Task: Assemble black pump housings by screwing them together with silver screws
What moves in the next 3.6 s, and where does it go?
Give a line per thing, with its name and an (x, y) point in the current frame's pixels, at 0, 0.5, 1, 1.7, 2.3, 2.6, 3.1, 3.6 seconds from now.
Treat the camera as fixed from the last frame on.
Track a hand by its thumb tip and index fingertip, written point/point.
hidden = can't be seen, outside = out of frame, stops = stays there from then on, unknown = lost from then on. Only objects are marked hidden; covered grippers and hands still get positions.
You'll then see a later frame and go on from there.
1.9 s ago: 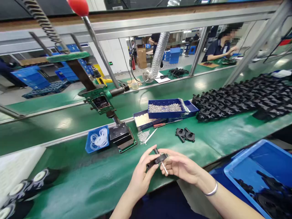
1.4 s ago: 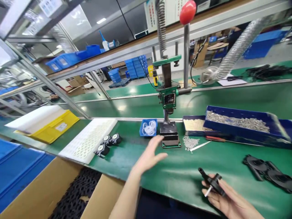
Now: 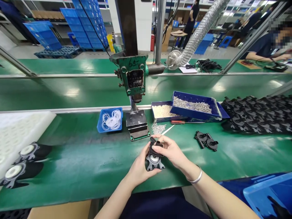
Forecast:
black pump cover with spout: (156, 148) (154, 157) (155, 156) (156, 155) (135, 115) (137, 113) stops
black pump body with white rotor: (155, 161) (152, 163) (152, 164) (153, 165) (135, 123) (137, 119) stops
press lever with red knob: (160, 18) (160, 18) (160, 18) (160, 18) (160, 18) (247, 97) (225, 123) (218, 129)
left hand: (158, 170)/(150, 143) (159, 170)/(153, 147) (159, 171)/(155, 154) (161, 170)/(154, 152) (143, 125)/(133, 112) (145, 121)/(136, 110) stops
right hand: (155, 148)/(160, 148) (151, 159)/(158, 155) stops

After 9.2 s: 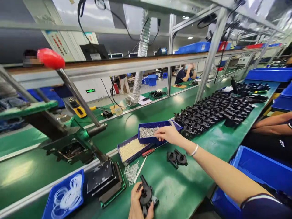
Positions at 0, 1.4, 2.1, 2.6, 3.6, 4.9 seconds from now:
black pump cover with spout: hidden (147, 194) (150, 188) (150, 188) (147, 195) (149, 187)
black pump body with white rotor: hidden (149, 203) (152, 195) (153, 196) (149, 205) (151, 196)
right hand: (155, 136)/(154, 139) (161, 164)/(155, 158) (154, 128)/(156, 128) (144, 176)/(141, 174) (145, 198)/(134, 194) (152, 131)/(155, 132)

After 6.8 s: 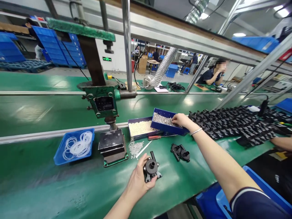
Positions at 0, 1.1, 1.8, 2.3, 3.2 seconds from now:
black pump cover with spout: (151, 166) (152, 167) (153, 167) (153, 168) (198, 161)
black pump body with white rotor: (152, 173) (153, 175) (151, 176) (151, 176) (197, 166)
left hand: (152, 176)/(145, 155) (154, 178)/(153, 161) stops
right hand: (171, 120)/(173, 121) (165, 144)/(166, 145) (159, 180)/(153, 178) (164, 186)/(154, 178) (198, 176)/(200, 167)

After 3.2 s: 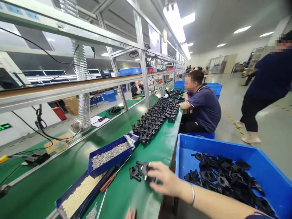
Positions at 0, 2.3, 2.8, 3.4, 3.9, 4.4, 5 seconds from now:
small white shaft: hidden hidden hidden outside outside outside (127, 177)

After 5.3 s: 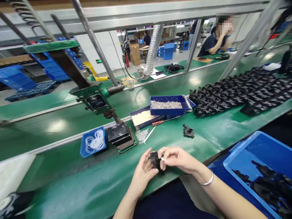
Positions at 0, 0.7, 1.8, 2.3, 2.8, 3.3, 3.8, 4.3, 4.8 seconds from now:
black pump cover with spout: (156, 161) (143, 166) (143, 165) (134, 167) (138, 164) (142, 161) (143, 151) (142, 157) (145, 165)
black pump body with white rotor: outside outside outside outside outside (60, 208) (138, 169) (139, 169) (137, 171)
small white shaft: (163, 159) (145, 166) (141, 168) (137, 176) (136, 175) (136, 175) (135, 161) hidden hidden
left hand: (157, 170)/(151, 150) (149, 171)/(138, 154) (140, 171)/(139, 156) (135, 187)/(129, 162) (70, 207)/(42, 195) (74, 207)/(56, 199) (144, 179)/(137, 155) (146, 177)/(134, 152) (147, 178)/(140, 160)
right hand: (166, 162)/(166, 163) (151, 169)/(147, 168) (149, 173)/(145, 172) (139, 178)/(139, 170) unknown

